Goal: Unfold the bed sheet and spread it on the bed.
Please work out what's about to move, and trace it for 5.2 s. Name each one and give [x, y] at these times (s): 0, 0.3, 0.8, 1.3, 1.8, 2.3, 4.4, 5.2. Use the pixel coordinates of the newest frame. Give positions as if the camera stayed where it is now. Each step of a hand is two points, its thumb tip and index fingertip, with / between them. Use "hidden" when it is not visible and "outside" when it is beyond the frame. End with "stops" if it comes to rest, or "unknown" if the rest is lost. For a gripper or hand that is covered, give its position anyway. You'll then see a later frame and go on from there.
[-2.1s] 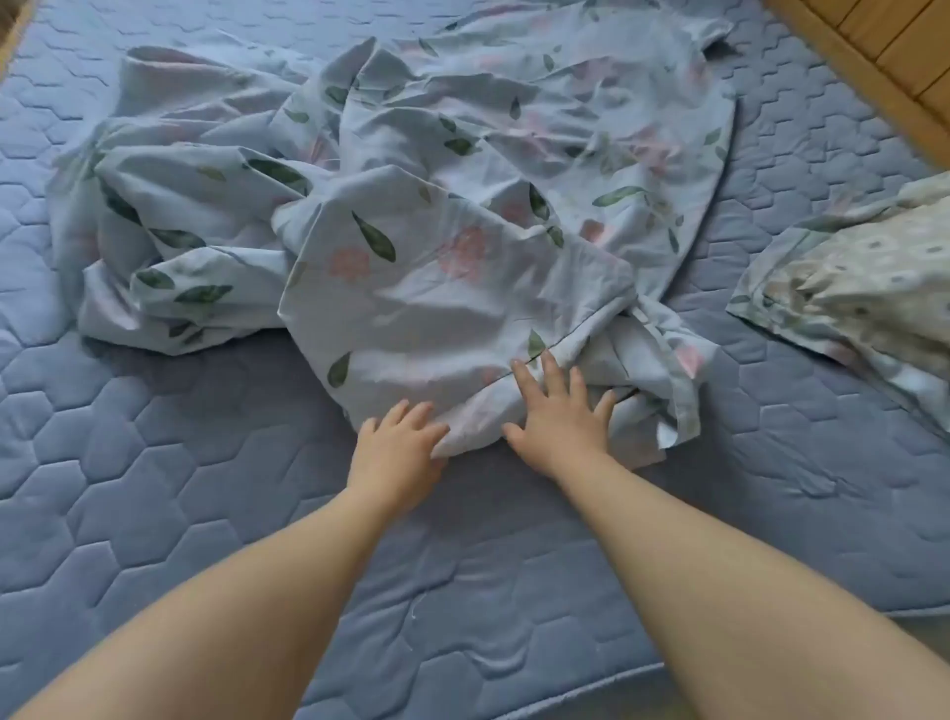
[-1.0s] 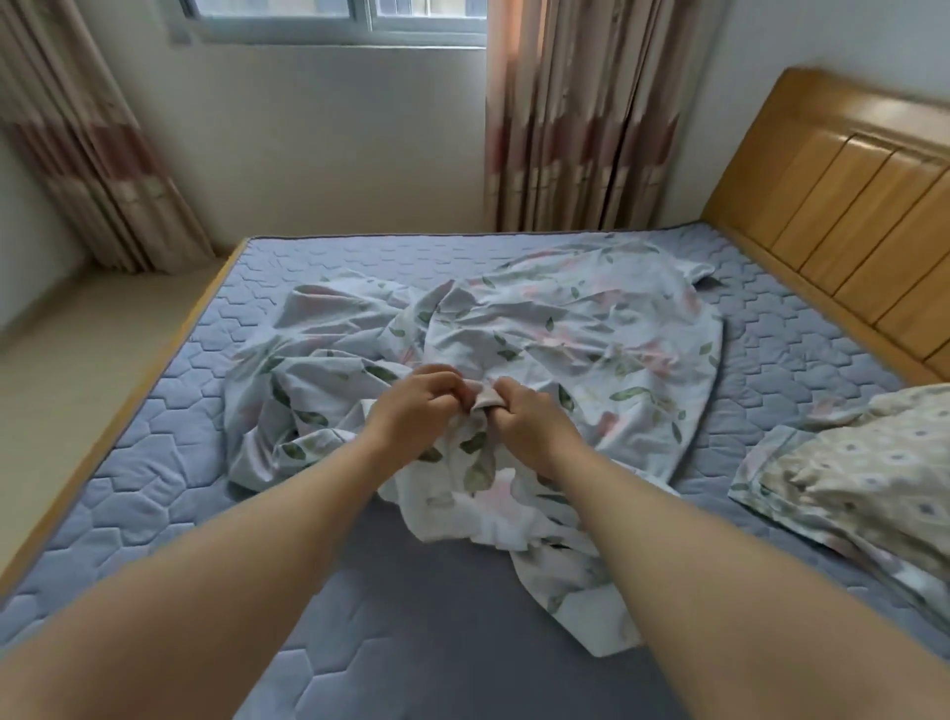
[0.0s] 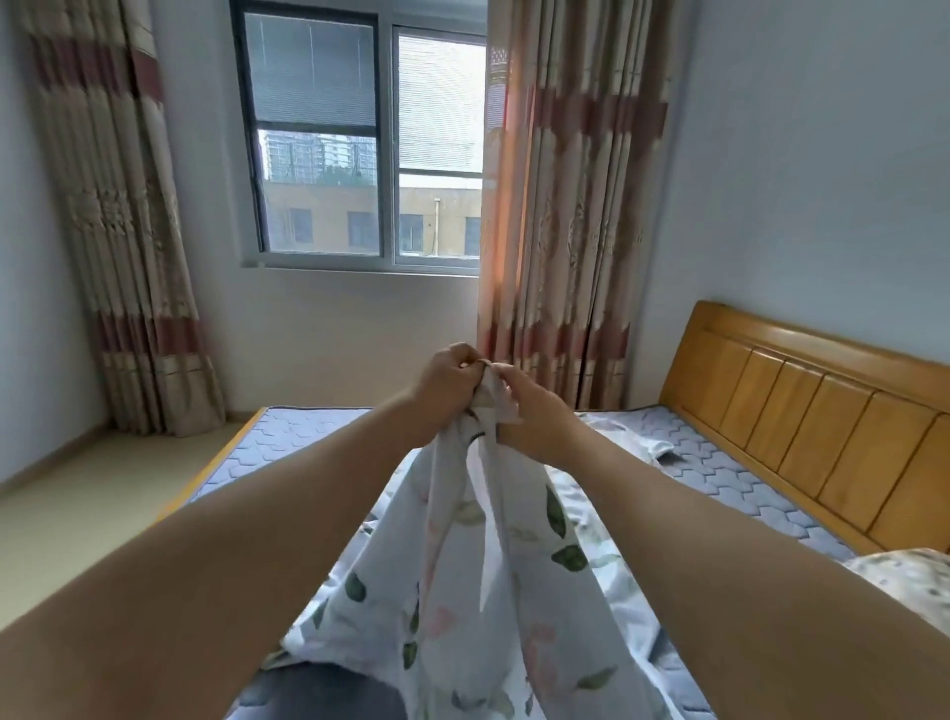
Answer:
pale blue floral bed sheet: [475, 557] [456, 565] [465, 554] [402, 569] [289, 607] outside outside [474, 672]
left hand: [478, 365]/[493, 370] [463, 413]/[457, 379] [357, 421]/[346, 418] [302, 414]/[319, 414] [173, 417]/[184, 425] outside outside outside
right hand: [484, 420]/[481, 376] [483, 373]/[467, 386] [531, 349]/[515, 354] [478, 427]/[458, 448] [211, 587]/[351, 510] outside unknown

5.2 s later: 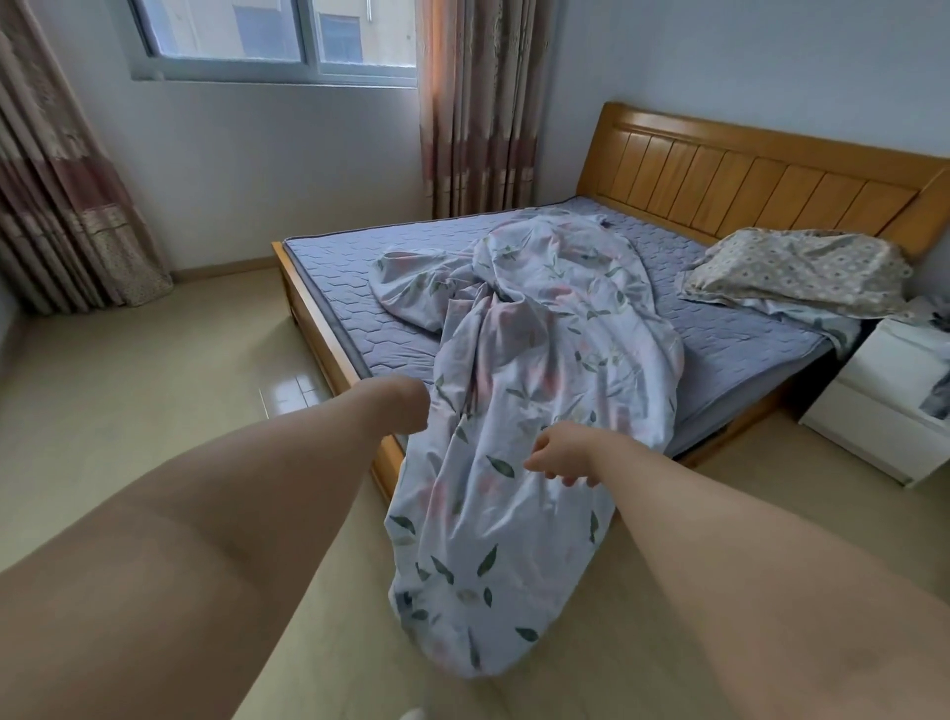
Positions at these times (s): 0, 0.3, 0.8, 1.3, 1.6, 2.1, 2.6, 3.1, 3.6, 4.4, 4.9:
pale blue floral bed sheet: [534, 379] [534, 379] [534, 379] [534, 379] [534, 379] [534, 379] [534, 379] [546, 356] [556, 312] [504, 283] [487, 266]
left hand: [413, 418]/[407, 417] [394, 362]/[397, 372] [349, 305]/[353, 317] [380, 264]/[380, 276] [395, 263]/[396, 274] [405, 268]/[416, 271] [425, 289]/[435, 288] [443, 300]/[438, 312] [434, 220]/[434, 214] [407, 168]/[410, 170] [391, 118]/[387, 117]
right hand: [525, 459]/[535, 463] [481, 391]/[488, 402] [383, 327]/[385, 333] [420, 280]/[422, 280] [430, 276]/[432, 279] [434, 289]/[431, 285] [438, 301]/[442, 309] [438, 313]/[448, 317] [444, 252]/[450, 255] [418, 130]/[413, 135] [402, 135]/[402, 138]

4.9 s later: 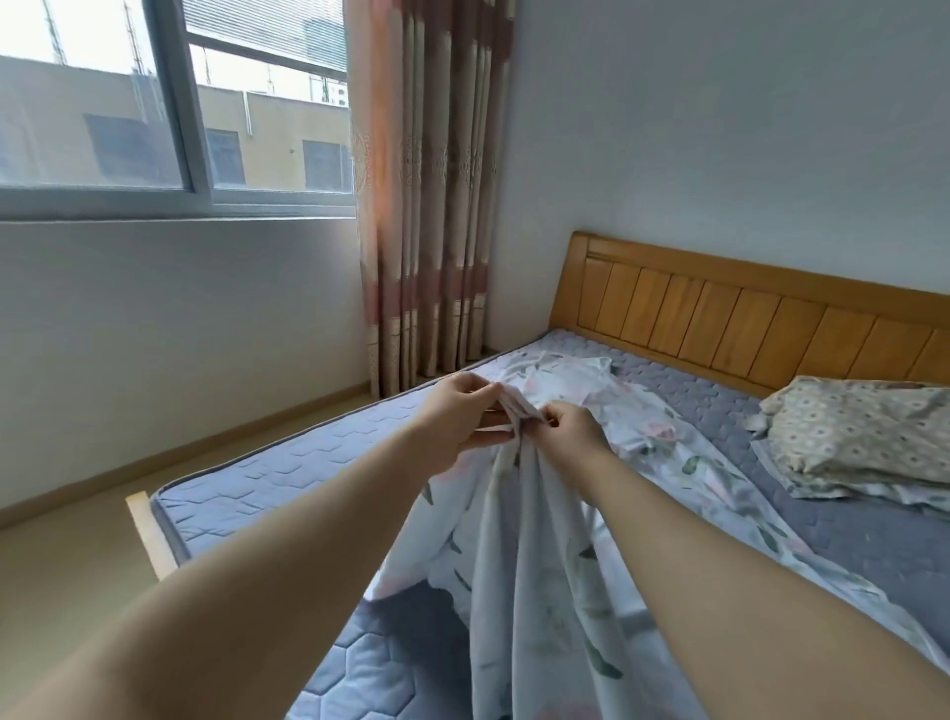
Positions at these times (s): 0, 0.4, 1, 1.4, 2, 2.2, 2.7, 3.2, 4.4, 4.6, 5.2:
pale blue floral bed sheet: [557, 512] [581, 522] [545, 530] [548, 535] [568, 565] [593, 588] [597, 630] [619, 682] [554, 622] [571, 628] [536, 638]
left hand: [499, 383]/[502, 392] [528, 511]/[534, 500] [511, 369]/[511, 376] [528, 482]/[521, 491] [513, 417]/[512, 444] [503, 428]/[501, 446] [440, 521]/[466, 510] [439, 658]/[460, 666] [341, 503]/[363, 484] [298, 483]/[332, 469] [342, 505]/[352, 506]
right hand: [521, 417]/[528, 429] [587, 384]/[562, 400] [533, 439]/[524, 436] [569, 372]/[544, 394] [489, 528]/[513, 530] [519, 520]/[521, 543] [467, 613]/[475, 601] [489, 690]/outside [403, 500]/[394, 477] [400, 504]/[385, 462] [328, 542]/[311, 524]

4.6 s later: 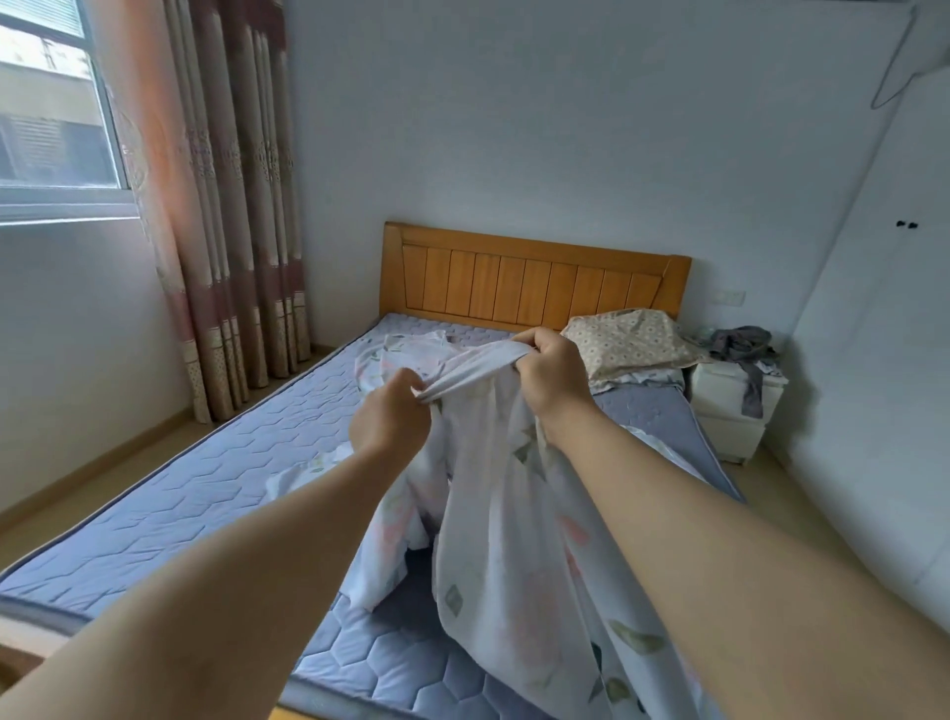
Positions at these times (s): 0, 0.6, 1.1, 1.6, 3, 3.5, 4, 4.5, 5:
pale blue floral bed sheet: [505, 505] [485, 521] [488, 511] [496, 524] [431, 555] [253, 549] [111, 553] [110, 494] [45, 473]
left hand: [408, 395]/[419, 385] [492, 367]/[491, 370] [373, 428]/[386, 432] [428, 370]/[450, 366] [146, 485]/[169, 467] outside outside outside outside
right hand: [522, 356]/[498, 346] [483, 391]/[467, 388] [530, 343]/[505, 330] [427, 419]/[444, 370] [313, 432]/[306, 443] [41, 441]/[30, 391] outside outside outside

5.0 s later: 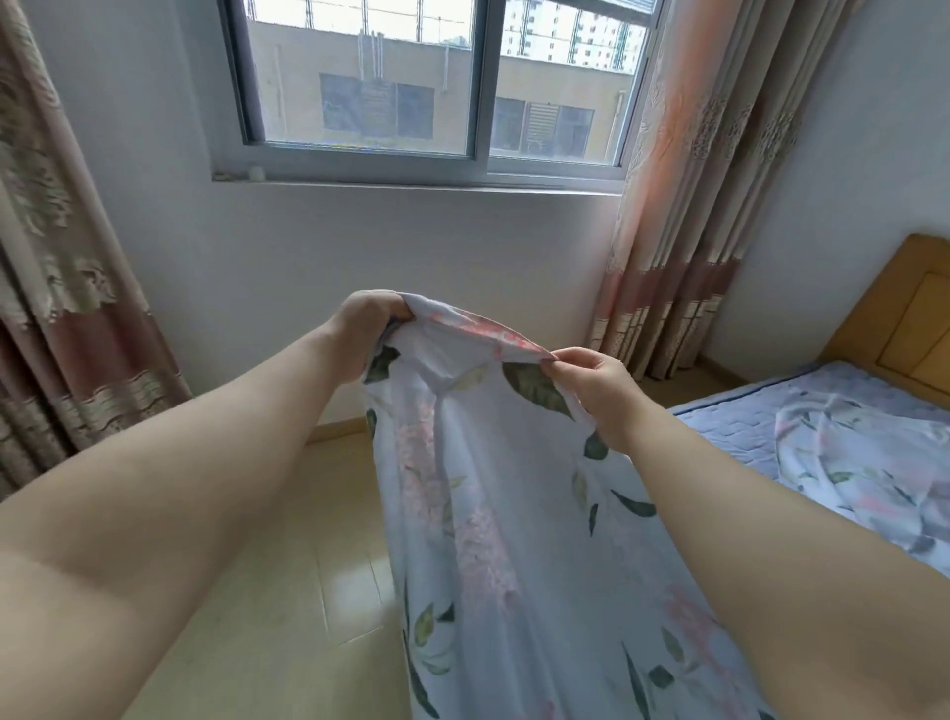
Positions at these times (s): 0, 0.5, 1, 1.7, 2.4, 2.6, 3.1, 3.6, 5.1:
pale blue floral bed sheet: [564, 527] [488, 427] [441, 390] [473, 368] [546, 315] [892, 593] stops
left hand: [409, 319]/[430, 320] [373, 282]/[381, 279] [422, 293]/[423, 287] [440, 315]/[448, 314] [433, 317]/[434, 319] [454, 303]/[453, 307] [519, 299]/[519, 302] [608, 293]/[608, 297] [782, 418]/[786, 430]
right hand: [535, 362]/[538, 367] [472, 292]/[483, 291] [406, 271]/[408, 272] [444, 292]/[439, 300] [454, 321]/[454, 323] [463, 316]/[462, 325] [526, 313]/[523, 318] [620, 312]/[616, 314] [762, 435]/[758, 445]

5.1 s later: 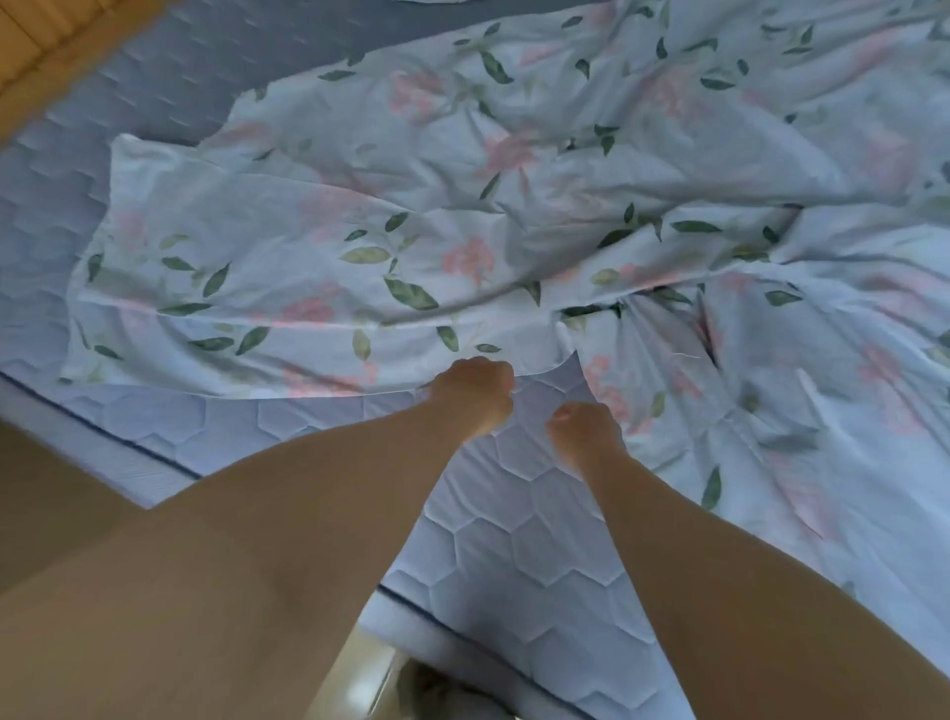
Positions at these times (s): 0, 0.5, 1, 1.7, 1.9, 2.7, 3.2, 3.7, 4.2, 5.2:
pale blue floral bed sheet: [623, 238] [623, 238] [709, 222] [575, 329] [520, 395] [366, 508] [366, 479] [331, 558] [314, 519] [168, 401]
left hand: [493, 390]/[501, 378] [525, 387]/[551, 368] [507, 293]/[512, 270] [164, 391]/[235, 390] [43, 479]/[99, 469] outside outside outside outside outside
right hand: [558, 423]/[554, 424] [590, 408]/[587, 386] [622, 380]/[629, 366] [381, 578]/[393, 592] [258, 670]/[282, 708] outside outside outside outside outside

